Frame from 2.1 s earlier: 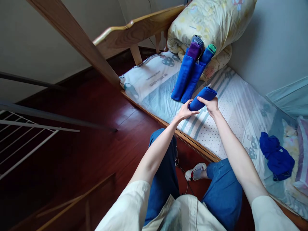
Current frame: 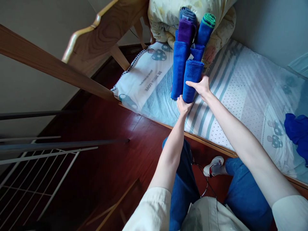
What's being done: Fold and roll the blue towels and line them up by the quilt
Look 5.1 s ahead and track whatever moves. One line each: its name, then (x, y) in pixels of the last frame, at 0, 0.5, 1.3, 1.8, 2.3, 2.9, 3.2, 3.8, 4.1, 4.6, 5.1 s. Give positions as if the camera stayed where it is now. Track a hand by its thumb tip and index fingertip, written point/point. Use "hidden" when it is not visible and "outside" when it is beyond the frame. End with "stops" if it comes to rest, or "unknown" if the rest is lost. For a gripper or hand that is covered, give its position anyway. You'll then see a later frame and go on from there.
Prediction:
blue towel with white tag: (300, 133) (300, 133) (300, 133) (304, 138) outside outside outside outside hidden outside outside
left hand: (192, 102)/(184, 96) (191, 102)/(182, 94) (214, 139)/(212, 135) (211, 139)/(209, 136) (209, 138)/(207, 134) (223, 179)/(223, 177) outside/(304, 228) outside unknown
right hand: (183, 80)/(190, 73) (212, 104)/(218, 93) (277, 152)/(276, 148) (285, 142)/(285, 139) outside outside outside outside outside (282, 214)/(274, 210) outside

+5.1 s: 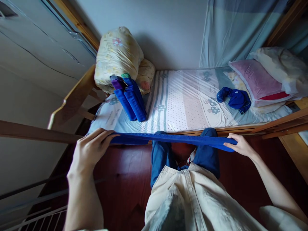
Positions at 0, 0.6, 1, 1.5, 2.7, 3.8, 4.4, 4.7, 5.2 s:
blue towel with white tag: (173, 139) (172, 140) (173, 134) (180, 132) (186, 104) (183, 112) stops
left hand: (117, 132)/(117, 135) (107, 133)/(108, 135) (104, 130)/(104, 132) (106, 129)/(113, 129) (131, 94)/(136, 92) (150, 128)/(152, 129) (176, 122)/(175, 118) (176, 127)/(175, 121) (176, 127)/(175, 121)
right hand: (223, 142)/(228, 144) (243, 132)/(243, 135) (254, 123)/(250, 124) (258, 123)/(255, 122) (238, 91)/(234, 91) (217, 122)/(214, 122) (187, 119)/(186, 114) (178, 120)/(176, 116) (206, 116)/(205, 113)

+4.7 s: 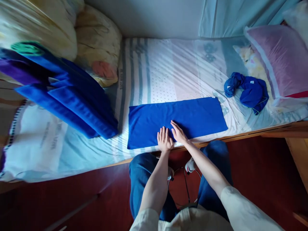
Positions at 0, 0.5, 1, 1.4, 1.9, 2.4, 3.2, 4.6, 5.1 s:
left hand: (169, 137)/(167, 127) (170, 137)/(167, 127) (171, 137)/(168, 127) (171, 137)/(169, 127) (171, 136)/(169, 127) (177, 126)/(177, 118) (132, 134)/(127, 125) (165, 129)/(163, 120) (165, 129)/(163, 121)
right hand: (172, 128)/(168, 121) (211, 120)/(210, 114) (225, 119)/(224, 114) (190, 120)/(188, 113) (177, 127)/(173, 121) unknown

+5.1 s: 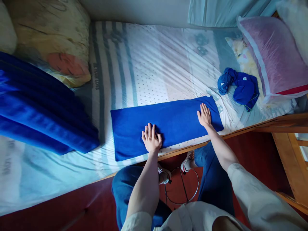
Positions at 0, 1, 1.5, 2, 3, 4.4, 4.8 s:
blue towel with white tag: (167, 126) (167, 126) (167, 126) (167, 126) (167, 126) (182, 127) (193, 153)
left hand: (158, 133)/(154, 124) (157, 133)/(154, 124) (157, 133)/(154, 123) (158, 132)/(154, 123) (175, 144)/(178, 140) (171, 100)/(173, 100) (168, 102)/(170, 99)
right hand: (195, 112)/(196, 104) (194, 106)/(196, 99) (205, 101)/(209, 95) (215, 114)/(214, 108) (178, 143)/(177, 144) (187, 147)/(186, 149) (220, 154)/(216, 148)

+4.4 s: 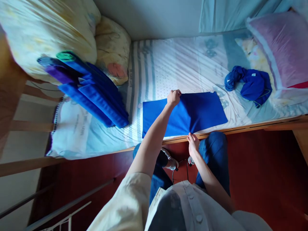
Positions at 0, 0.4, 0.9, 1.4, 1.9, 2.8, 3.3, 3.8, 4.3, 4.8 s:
blue towel with white tag: (186, 114) (188, 125) (190, 133) (183, 149) (182, 181) (163, 89) (174, 113) (176, 114) (176, 116) (177, 117)
left hand: (179, 94)/(181, 94) (172, 88)/(174, 86) (137, 96)/(136, 85) (119, 121)/(119, 108) (127, 175)/(126, 160) (115, 78)/(105, 68) (156, 126)/(155, 123) (161, 134)/(158, 131) (161, 133)/(157, 131) (161, 118)/(158, 117)
right hand: (189, 132)/(189, 136) (215, 136)/(214, 134) (242, 125)/(242, 114) (241, 128)/(243, 117) (240, 167)/(239, 148) (208, 72)/(214, 63) (197, 121)/(197, 118) (195, 130)/(198, 129) (194, 128)/(199, 127) (191, 113)/(196, 112)

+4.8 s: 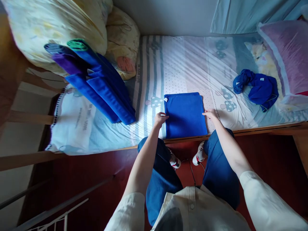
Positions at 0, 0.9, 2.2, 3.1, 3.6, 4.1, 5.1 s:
right hand: (199, 113)/(204, 113) (198, 96)/(197, 96) (188, 100)/(189, 93) (186, 116)/(186, 108) (188, 125)/(189, 117) (190, 111)/(192, 104) (196, 118)/(197, 111)

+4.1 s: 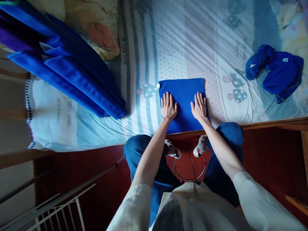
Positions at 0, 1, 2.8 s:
left hand: (178, 102)/(171, 93) (171, 119)/(166, 110) unknown
right hand: (191, 102)/(194, 93) (199, 110)/(201, 101) (208, 123)/(211, 125)

